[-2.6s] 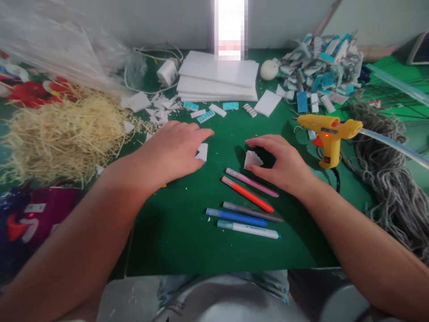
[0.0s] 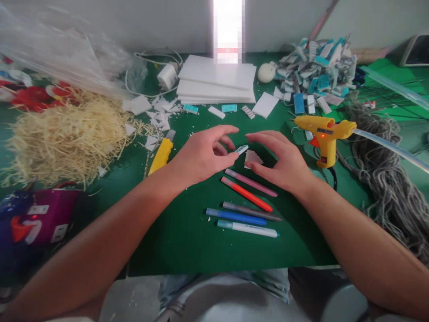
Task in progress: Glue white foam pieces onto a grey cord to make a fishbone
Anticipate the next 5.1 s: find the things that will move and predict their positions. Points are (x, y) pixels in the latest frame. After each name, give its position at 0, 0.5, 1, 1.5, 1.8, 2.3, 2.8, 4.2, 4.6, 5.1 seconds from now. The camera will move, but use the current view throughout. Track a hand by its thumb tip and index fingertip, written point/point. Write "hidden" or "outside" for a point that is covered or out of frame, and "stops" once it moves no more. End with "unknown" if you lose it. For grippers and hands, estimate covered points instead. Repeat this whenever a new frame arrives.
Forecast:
notched white foam fish tail: hidden hidden hidden hidden hidden hidden (200, 149) (207, 155) stops
white foam strip with teal back: (241, 150) (240, 157) (240, 153) (242, 143) (237, 146) (230, 153) stops
narrow ragged white foam strip: (232, 153) (237, 164) (240, 163) (240, 150) (235, 153) (224, 156) (223, 153) (218, 127) (218, 152) (218, 155)
left hand: (238, 155)/(238, 131) (239, 152)/(244, 140) (237, 140)/(243, 143) (239, 152)/(237, 134) (233, 146)/(233, 139) (219, 145)/(226, 131) (194, 153)/(202, 132) (215, 129)/(217, 112) (213, 158)/(223, 137) (209, 160)/(223, 143)
right hand: (246, 162)/(241, 140) (245, 165)/(236, 147) (246, 163)/(240, 155) (247, 155)/(245, 147) (242, 159)/(240, 149) (245, 162)/(242, 147) (248, 163)/(244, 145) (245, 163)/(242, 148) stops

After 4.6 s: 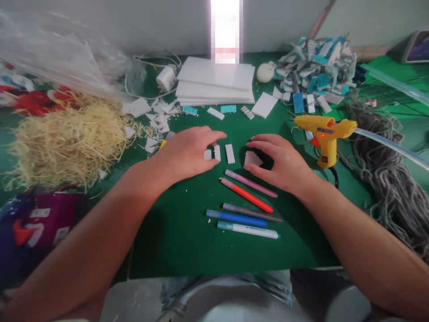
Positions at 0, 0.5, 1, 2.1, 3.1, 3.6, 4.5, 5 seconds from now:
pointed white foam fish head: (253, 160) (253, 160) (253, 160) (253, 157) (252, 158) (254, 157) (259, 155) (262, 154)
plain white foam strip: (216, 113) (216, 113) (216, 113) (221, 115) (220, 133) (235, 149) (237, 156) (237, 156)
left hand: (213, 159)/(222, 138) (208, 161)/(222, 143) (225, 160)/(231, 138) (219, 122)/(215, 111) (219, 140)/(222, 115) (230, 158)/(243, 133) (245, 122)/(249, 108) (251, 132)/(253, 120)
right hand: (245, 165)/(242, 150) (244, 165)/(242, 150) (249, 170)/(246, 153) (249, 163)/(246, 151) (232, 169)/(230, 146) (243, 166)/(241, 145) (255, 162)/(252, 151) (256, 160)/(253, 150)

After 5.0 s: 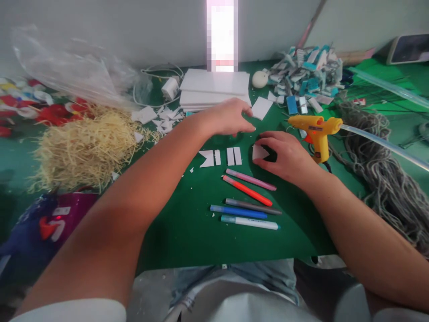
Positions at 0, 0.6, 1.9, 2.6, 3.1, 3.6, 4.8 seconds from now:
white foam strip with striped back: hidden (243, 132) (250, 151) stops
pink marker: (251, 180) (251, 180) (251, 180) (257, 185) (247, 192) stops
red marker: (247, 191) (247, 191) (247, 191) (260, 199) (246, 198) stops
grey marker: (253, 207) (253, 207) (253, 207) (262, 209) (254, 206) stops
left hand: (249, 132)/(251, 122) (241, 138)/(244, 121) (229, 165)/(239, 143) (242, 225)/(261, 187) (223, 180)/(230, 158) (205, 161)/(210, 151) (221, 165)/(222, 147)
right hand: (255, 158)/(252, 149) (255, 160)/(251, 147) (253, 162)/(249, 146) (260, 154)/(254, 137) (256, 159)/(251, 142) (250, 160)/(245, 148) (244, 161)/(239, 143)

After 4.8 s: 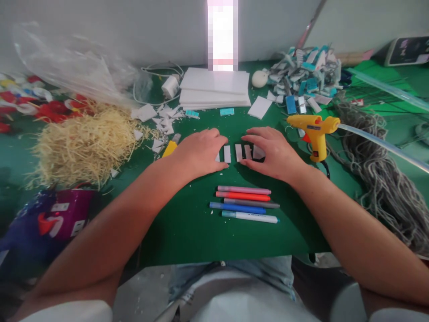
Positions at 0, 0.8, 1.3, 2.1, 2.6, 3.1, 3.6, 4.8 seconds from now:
left hand: (220, 163)/(221, 145) (174, 135)/(169, 120) (143, 123)/(133, 126) (156, 129)/(155, 138) (140, 111)/(141, 112) (148, 114)/(146, 105) (210, 132)/(211, 131) (144, 108)/(150, 93)
right hand: (242, 159)/(238, 141) (254, 158)/(251, 146) (256, 149)/(255, 144) (258, 148)/(256, 144) (258, 148)/(255, 143) (257, 148)/(254, 145) (256, 148)/(252, 136) (255, 148)/(252, 151)

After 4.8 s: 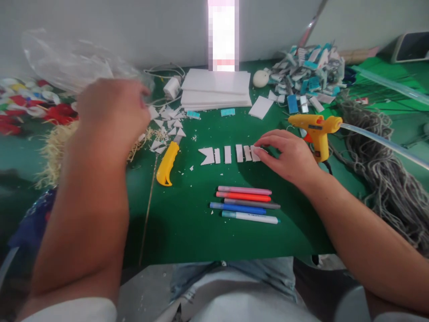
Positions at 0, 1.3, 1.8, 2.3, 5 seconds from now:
left hand: (145, 109)/(151, 95) (292, 107)/(299, 109) (332, 100)/(347, 107) (392, 47)/(389, 51) unknown
right hand: (255, 148)/(252, 151) (251, 147)/(246, 150) (250, 147)/(246, 152) (251, 144)/(245, 147) (354, 172)/(361, 159)

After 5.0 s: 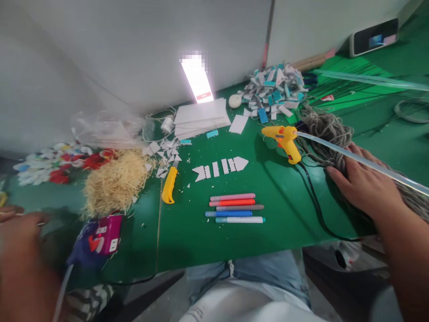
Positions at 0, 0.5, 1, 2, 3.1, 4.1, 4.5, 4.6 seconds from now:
long grey cord: hidden hidden (180, 167) (202, 166) (206, 169) stops
right hand: (327, 164)/(337, 150) (347, 164)/(344, 160) (286, 250)/(277, 235) (241, 158)/(244, 159) (239, 159)/(237, 164) (240, 166)/(233, 166) stops

